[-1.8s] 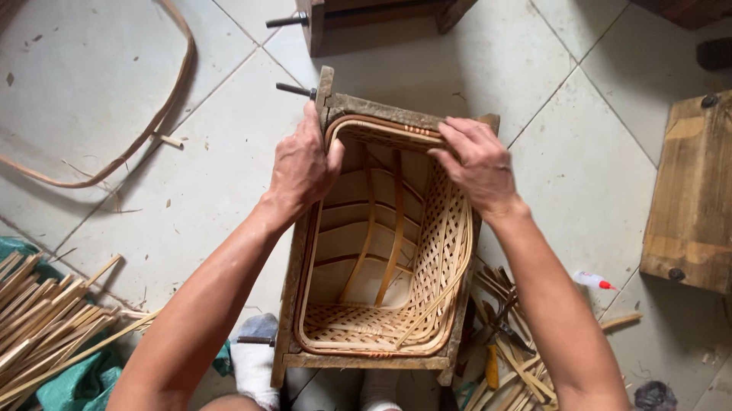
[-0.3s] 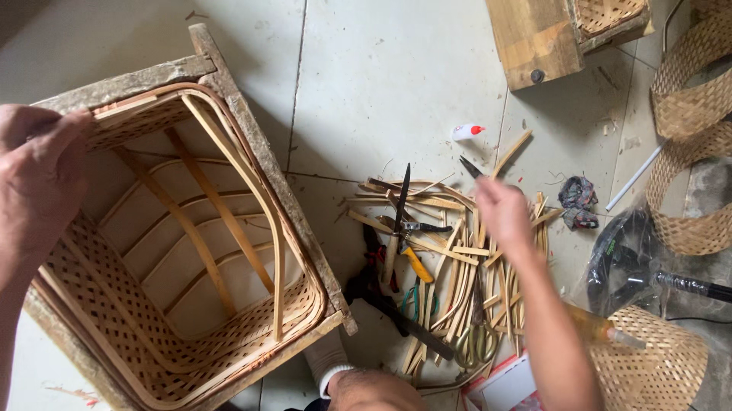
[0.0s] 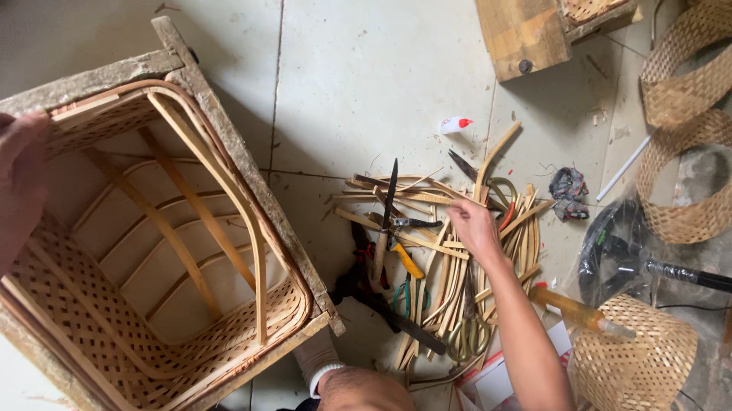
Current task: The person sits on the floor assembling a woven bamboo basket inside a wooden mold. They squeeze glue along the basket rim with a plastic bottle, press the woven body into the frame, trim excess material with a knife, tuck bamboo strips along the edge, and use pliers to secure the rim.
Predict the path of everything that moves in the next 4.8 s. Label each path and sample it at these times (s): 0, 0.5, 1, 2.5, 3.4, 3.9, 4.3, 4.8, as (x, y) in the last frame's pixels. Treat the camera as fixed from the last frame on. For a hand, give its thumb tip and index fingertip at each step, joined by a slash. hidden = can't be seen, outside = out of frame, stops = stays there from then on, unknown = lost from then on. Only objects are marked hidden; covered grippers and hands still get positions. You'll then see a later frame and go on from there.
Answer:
pruning shears with yellow and black handles: (391, 227) (424, 225) (454, 205) (163, 168) (218, 148) (336, 98) (296, 105) (296, 105)
pale bamboo inner rim strip: (78, 110) (99, 100) (122, 90) (113, 105) (117, 90) (135, 93) (136, 91) (142, 86)
left hand: (47, 149)/(53, 134) (59, 108)/(68, 110) (69, 116)/(86, 95) (93, 132)/(99, 99) (79, 114)/(102, 60) (96, 115)/(112, 94) (106, 109)/(116, 90) (111, 110)/(123, 82)
right hand: (447, 214)/(450, 204) (437, 251)/(445, 220) (439, 247)/(428, 224) (167, 206)/(178, 193) (218, 187)/(213, 171) (331, 125)/(357, 101) (215, 131)/(216, 97) (215, 115)/(195, 75)

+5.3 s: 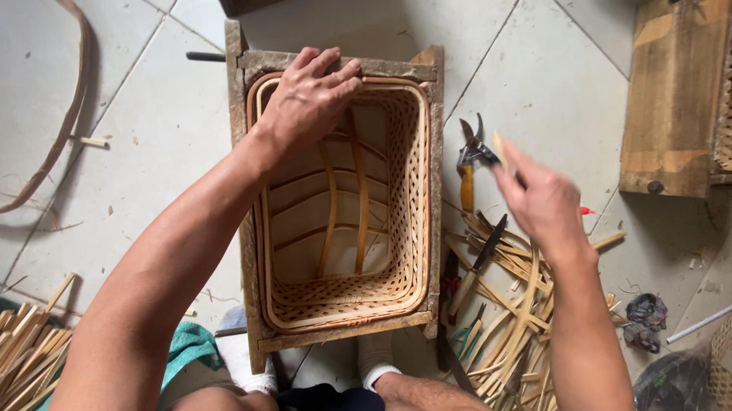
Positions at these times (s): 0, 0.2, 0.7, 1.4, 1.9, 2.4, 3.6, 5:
curved bamboo strip offcut: (533, 260) (523, 258) (497, 251) stops
pale bamboo inner rim strip: (372, 87) (368, 87) (375, 97) (364, 111) (363, 111) (370, 106) (352, 104) (340, 100)
left hand: (340, 91)/(360, 79) (342, 92)/(360, 79) (344, 118)/(353, 94) (345, 126)/(353, 111) (346, 126)/(344, 113) (353, 122)/(351, 114) (325, 111)/(334, 109) (334, 90)/(310, 113)
right hand: (496, 172)/(500, 140) (445, 187)/(445, 170) (365, 93)/(352, 97) (371, 103)/(365, 105) (370, 100)/(367, 104) (410, 115)/(423, 90) (257, 156)/(245, 157) (311, 342)/(308, 322)

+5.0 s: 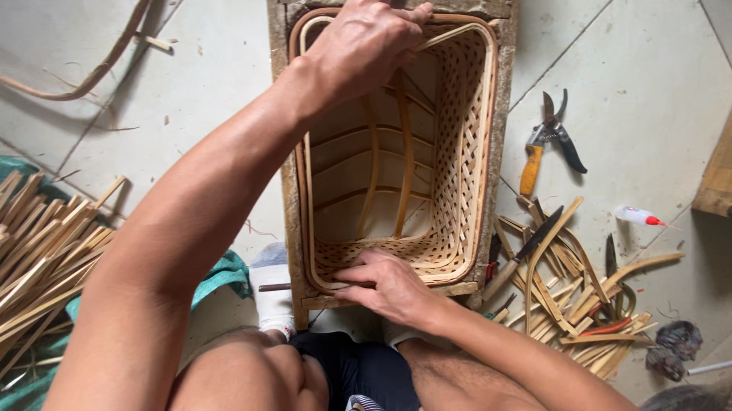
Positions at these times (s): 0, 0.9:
pale bamboo inner rim strip: (429, 43) (393, 47)
left hand: (425, 30)/(390, 54) (374, 60)/(367, 51)
right hand: (341, 298)/(340, 277) (526, 275)/(519, 278)

